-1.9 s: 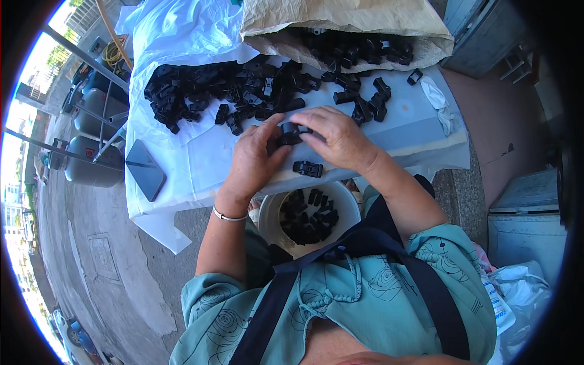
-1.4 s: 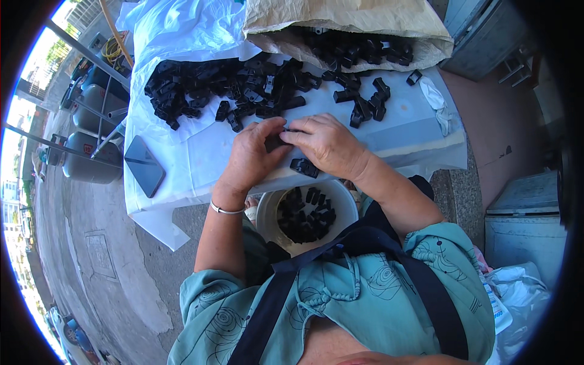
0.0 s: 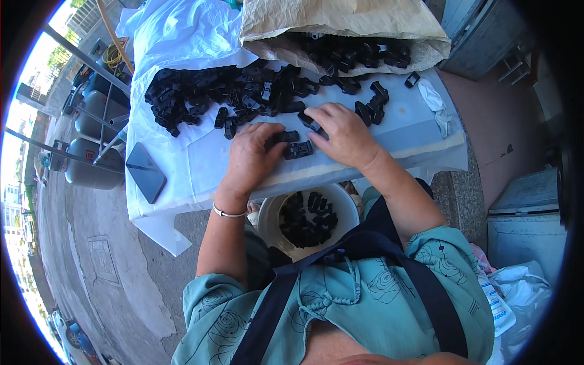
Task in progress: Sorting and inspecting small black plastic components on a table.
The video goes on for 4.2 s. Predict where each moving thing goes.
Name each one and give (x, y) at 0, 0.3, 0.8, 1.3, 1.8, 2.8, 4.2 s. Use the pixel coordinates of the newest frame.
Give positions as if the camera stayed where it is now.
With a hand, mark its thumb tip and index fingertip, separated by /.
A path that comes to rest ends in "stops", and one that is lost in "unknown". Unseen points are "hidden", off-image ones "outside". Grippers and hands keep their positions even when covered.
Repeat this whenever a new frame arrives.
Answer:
black plastic buckle: (285, 138) (284, 139) (275, 139) (294, 140) (298, 163) stops
black plastic buckle: (230, 128) (230, 128) (230, 128) (232, 127) (258, 135) (286, 135) (285, 132)
left hand: (278, 143)/(278, 126) (281, 148)/(281, 130) (284, 148)/(281, 119) (237, 133)/(228, 119) (259, 143)/(260, 127) (287, 148)/(282, 119) (277, 138)/(278, 122)
right hand: (315, 129)/(308, 112) (317, 125)/(320, 115) (295, 144)/(283, 131) (306, 136)/(304, 119) (332, 108)/(333, 99) (300, 138)/(292, 121) (326, 116)/(321, 90)

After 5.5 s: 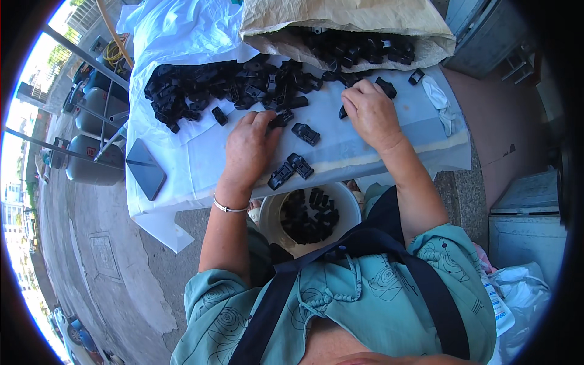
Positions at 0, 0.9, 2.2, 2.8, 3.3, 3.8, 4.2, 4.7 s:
black plastic buckle: (281, 120) (290, 142) (314, 137) stops
black plastic buckle frame: (345, 110) (331, 98) hidden hidden hidden hidden hidden hidden
black plastic buckle: (297, 103) (297, 103) (302, 102) (295, 130) (286, 132) stops
black plastic buckle frame: hidden hidden (370, 94) (354, 102) (356, 99) (362, 94) (344, 100) (313, 137)
left hand: (276, 129)/(272, 115) (288, 147)/(290, 125) (295, 118)/(298, 101) (293, 145)/(296, 133) (286, 141)/(283, 118) (287, 141)/(286, 120) (288, 141)/(285, 118) (293, 131)/(287, 109)
right hand: (344, 99)/(347, 94) (337, 119)/(339, 107) (367, 101)/(374, 89) (359, 110)/(349, 94) (355, 113)/(347, 99) (371, 100)/(361, 80) (346, 112)/(338, 89) (312, 146)/(304, 110)

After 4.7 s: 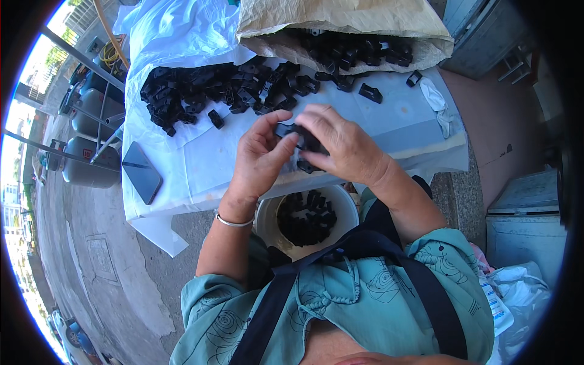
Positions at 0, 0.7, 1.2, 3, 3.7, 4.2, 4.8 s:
black plastic buckle: (286, 131) (286, 133) (282, 139) (305, 147) stops
black plastic buckle frame: (310, 140) (320, 116) hidden hidden hidden hidden hidden
black plastic buckle: hidden (286, 105) (286, 105) (288, 106) (291, 116) (291, 120) (291, 136)
black plastic buckle frame: hidden (364, 97) (364, 97) (355, 97) (342, 118) (341, 119) hidden
left hand: (291, 134)/(285, 112) (287, 141)/(275, 110) (288, 147)/(281, 109) (287, 116)/(288, 97) (291, 122)/(288, 109) (292, 123)/(284, 106) (296, 143)/(292, 105)
right hand: (310, 149)/(301, 113) (327, 122)/(320, 100) (301, 143)/(286, 126) (347, 104)/(350, 95) (331, 120)/(332, 106) (338, 121)/(335, 105) (307, 138)/(298, 122)

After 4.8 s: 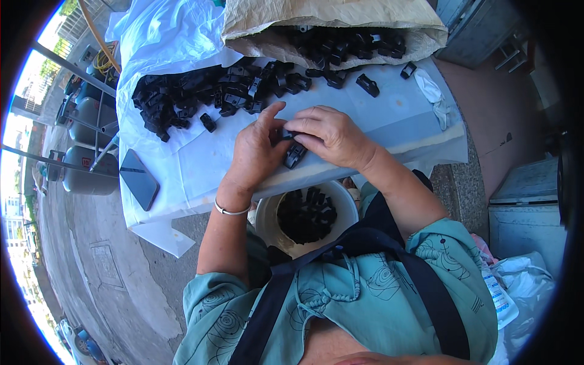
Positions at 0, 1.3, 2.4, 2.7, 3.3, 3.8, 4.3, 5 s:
black plastic buckle: (283, 135) (304, 163) stops
black plastic buckle: hidden (276, 128) (290, 159) stops
black plastic buckle: hidden hidden (281, 107) (278, 114) (284, 124) (286, 130) (293, 129) (308, 137)
black plastic buckle frame: (368, 85) (368, 85) (347, 95) (331, 113) (321, 112) hidden hidden hidden
black plastic buckle frame: hidden hidden hidden hidden (324, 79) (324, 79) (324, 79) (315, 97)
left hand: (289, 142)/(282, 104) (276, 136)/(271, 111) (278, 122)/(283, 108) (275, 127)/(284, 114) (273, 126)/(282, 108) (284, 138)/(285, 113) (280, 136)/(283, 115) (277, 116)/(273, 110)
right hand: (299, 136)/(289, 121) (299, 124)/(286, 111) (350, 96)/(350, 78) (339, 109)/(328, 91) (320, 121)/(317, 101) (308, 132)/(290, 118) (309, 137)/(294, 119) (324, 106)/(319, 82)

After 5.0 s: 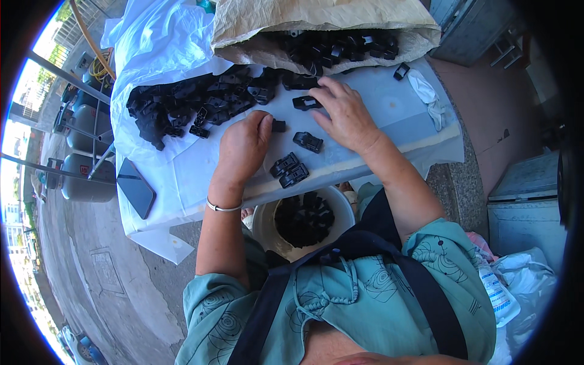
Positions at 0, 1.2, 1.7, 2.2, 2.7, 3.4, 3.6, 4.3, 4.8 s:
black plastic buckle: (277, 126) (267, 137) (272, 137) (292, 173) stops
black plastic buckle: hidden hidden (261, 93) (271, 116) (280, 132) (274, 140) (272, 142) (284, 141) (283, 157)
black plastic buckle frame: hidden (296, 89) (296, 89) (293, 113) (300, 109) hidden hidden hidden hidden
black plastic buckle: hidden hidden hidden hidden (267, 97) (267, 97) (267, 97) (267, 103) (258, 124)
left hand: (271, 122)/(266, 116) (271, 142)/(269, 118) (258, 128)/(263, 102) (270, 125)/(267, 107) (281, 141)/(275, 107) (283, 147)/(276, 104) (280, 149)/(275, 109) (272, 121)/(275, 105) (257, 130)/(263, 116)
right hand: (318, 111)/(312, 87) (286, 136)/(273, 126) (285, 146)/(276, 133) (296, 113)/(296, 102) (306, 116)/(306, 102) (292, 141)/(278, 129) (294, 144)/(277, 134) (299, 145)/(283, 129) (320, 76)/(314, 64)

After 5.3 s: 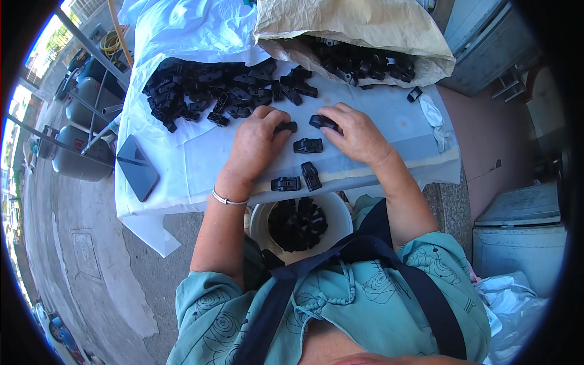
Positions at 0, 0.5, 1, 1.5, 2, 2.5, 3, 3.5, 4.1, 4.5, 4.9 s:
black plastic buckle: (286, 128) (276, 132) (302, 175) (302, 175) (302, 175) (302, 175) (302, 175) (302, 175) (302, 175) (302, 175) hidden
black plastic buckle: hidden hidden (291, 88) (294, 127) (288, 132) (293, 126) (293, 133) (293, 134) (293, 166) stops
black plastic buckle frame: hidden hidden hidden (330, 111) (317, 119) (315, 123) (325, 114) hidden hidden hidden hidden
black plastic buckle frame: hidden hidden hidden (374, 122) (374, 122) (374, 122) (374, 122) (374, 122) (338, 118) (320, 136) (328, 115)
black plastic buckle: hidden hidden hidden hidden hidden hidden hidden hidden (267, 110) (281, 123) (283, 119)
left hand: (282, 136)/(285, 119) (286, 139)/(285, 107) (287, 109)/(300, 87) (287, 131)/(290, 116) (290, 140)/(289, 123) (282, 141)/(293, 127) (287, 138)/(296, 118) (284, 141)/(284, 111) (266, 120)/(265, 114) (272, 128)/(280, 117) (285, 126)/(284, 110)
right hand: (324, 125)/(319, 109) (292, 142)/(284, 129) (345, 89)/(343, 69) (336, 129)/(324, 111) (319, 128)/(314, 109) (317, 132)/(311, 113) (327, 123)/(324, 104) (303, 145)/(294, 126) (341, 127)/(336, 110) (321, 148)/(311, 130) (327, 123)/(323, 103)

